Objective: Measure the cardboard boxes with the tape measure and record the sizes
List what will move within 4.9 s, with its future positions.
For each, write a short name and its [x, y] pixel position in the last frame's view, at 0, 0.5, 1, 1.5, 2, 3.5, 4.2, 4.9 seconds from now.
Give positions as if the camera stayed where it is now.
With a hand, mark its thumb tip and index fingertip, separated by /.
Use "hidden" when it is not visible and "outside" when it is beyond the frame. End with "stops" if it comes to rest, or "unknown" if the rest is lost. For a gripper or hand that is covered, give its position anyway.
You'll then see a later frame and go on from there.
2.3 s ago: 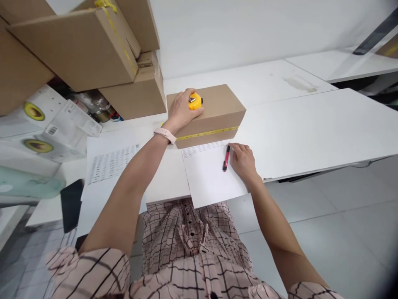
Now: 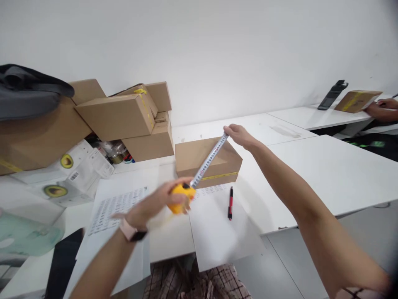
yellow tape measure: [181, 199] [220, 219] [242, 229] [182, 202] [168, 168] [220, 239] [216, 252] [205, 245]
cardboard box with yellow tape: [208, 163] [208, 163] [208, 163] [208, 163] [206, 158] [200, 153] [193, 159] [193, 159]
left hand: [190, 194]/[195, 177] [222, 208]/[223, 200] [247, 220]/[240, 207] [194, 206]/[182, 189] [172, 165]/[169, 159] [232, 256]/[222, 227] [226, 271]/[219, 236] [215, 260]/[186, 209]
right hand: [221, 129]/[226, 136] [198, 139]/[207, 140] unknown

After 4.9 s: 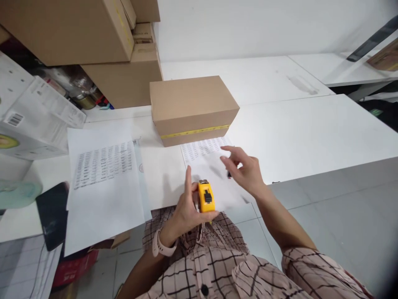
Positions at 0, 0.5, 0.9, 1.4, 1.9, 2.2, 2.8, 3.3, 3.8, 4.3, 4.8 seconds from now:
yellow tape measure: [206, 198] [168, 166] stops
red and black pen: [229, 173] [232, 162] [231, 155] [215, 149] stops
left hand: [217, 210]/[186, 166] [174, 168]/[164, 146] [214, 192]/[208, 170] stops
right hand: [223, 158]/[220, 149] [233, 155]/[226, 151] [212, 150]/[214, 154] [198, 150]/[205, 156] [200, 152]/[208, 156] [201, 151]/[208, 156] stops

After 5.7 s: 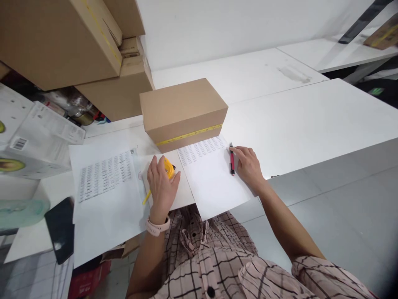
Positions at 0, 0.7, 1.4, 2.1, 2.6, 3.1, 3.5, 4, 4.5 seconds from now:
yellow tape measure: [168, 169] [200, 197] [104, 113] [123, 110] [188, 174] [204, 158] [185, 164] [145, 141] [190, 152]
cardboard box with yellow tape: [183, 114] [183, 114] [183, 114] [183, 114] [183, 114] [183, 114] [183, 114] [187, 114] [181, 100]
left hand: [177, 171]/[166, 158] [211, 208]/[201, 177] [103, 101]/[101, 99] [124, 101]/[125, 99] [192, 168]/[194, 157] [202, 140]/[208, 146] [190, 157]/[181, 146] [146, 134]/[142, 127] [196, 146]/[190, 137]
right hand: [241, 158]/[229, 149] [205, 180]/[206, 187] [213, 81]/[215, 83] [206, 87]/[213, 99] [184, 60]/[193, 75] [174, 77]/[180, 88] [193, 42]/[193, 65] [218, 84]/[215, 86] [192, 59]/[187, 64]

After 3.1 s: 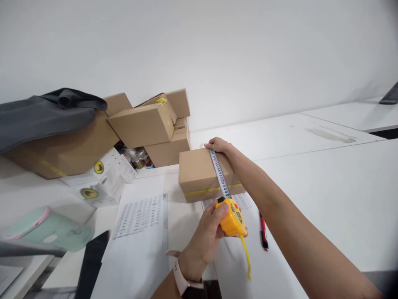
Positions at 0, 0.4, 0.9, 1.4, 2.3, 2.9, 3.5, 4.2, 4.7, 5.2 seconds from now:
yellow tape measure: [231, 218] [211, 220] [180, 191] [217, 209] [240, 233] [215, 298] [219, 281] [186, 224] stops
cardboard box with yellow tape: [210, 174] [210, 174] [216, 171] [212, 158] [211, 158] [216, 173] stops
red and black pen: [263, 230] [263, 230] [263, 230] [263, 230] [263, 230] [263, 230] [263, 230] [265, 229] [240, 212] [247, 209]
left hand: [227, 203]/[234, 207] [216, 216]/[209, 201] [184, 188]/[181, 180] [222, 205]/[217, 194] [249, 236]/[237, 216] outside/[215, 264] outside/[207, 242] [214, 237]/[211, 219] [250, 264]/[237, 230] [251, 264]/[237, 230]
right hand: [208, 143]/[212, 149] [223, 126]/[223, 136] [242, 152]/[241, 151] [222, 135]/[218, 136] [221, 140]/[213, 135] [240, 182]/[231, 174] [240, 256]/[238, 265] [261, 213]/[253, 209] [221, 210]/[227, 209] [229, 209]/[237, 213]

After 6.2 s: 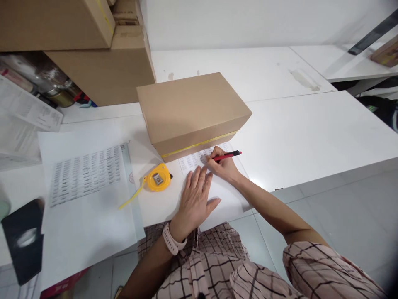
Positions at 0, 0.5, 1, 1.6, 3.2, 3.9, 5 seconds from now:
yellow tape measure: [158, 178] [158, 178] [158, 178] [158, 178] [205, 220] [94, 111] [116, 116]
red and black pen: [225, 155] [226, 156] [226, 155] [227, 155] [237, 173] stops
right hand: [206, 158]/[214, 161] [206, 157]/[214, 160] [207, 157]/[215, 160] [207, 157]/[216, 160] [226, 211]/[213, 207] [255, 69]/[259, 70] [224, 89]/[222, 96]

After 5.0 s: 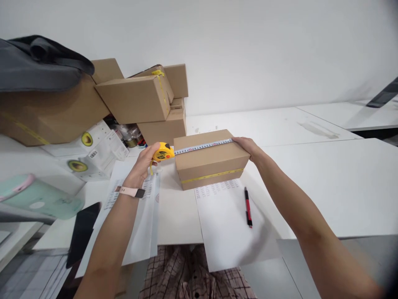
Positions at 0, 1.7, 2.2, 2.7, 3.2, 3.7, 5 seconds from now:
yellow tape measure: [162, 152] [229, 202] [177, 193] [184, 176] [227, 209] [234, 212] [197, 219]
cardboard box with yellow tape: [210, 159] [210, 159] [207, 160] [208, 146] [203, 144] [203, 146] [199, 156]
left hand: [160, 143]/[163, 149] [233, 198]/[231, 193] [182, 191]/[175, 181] [193, 178]/[185, 165] [235, 213]/[228, 198] [245, 223]/[232, 200] [202, 227]/[187, 193]

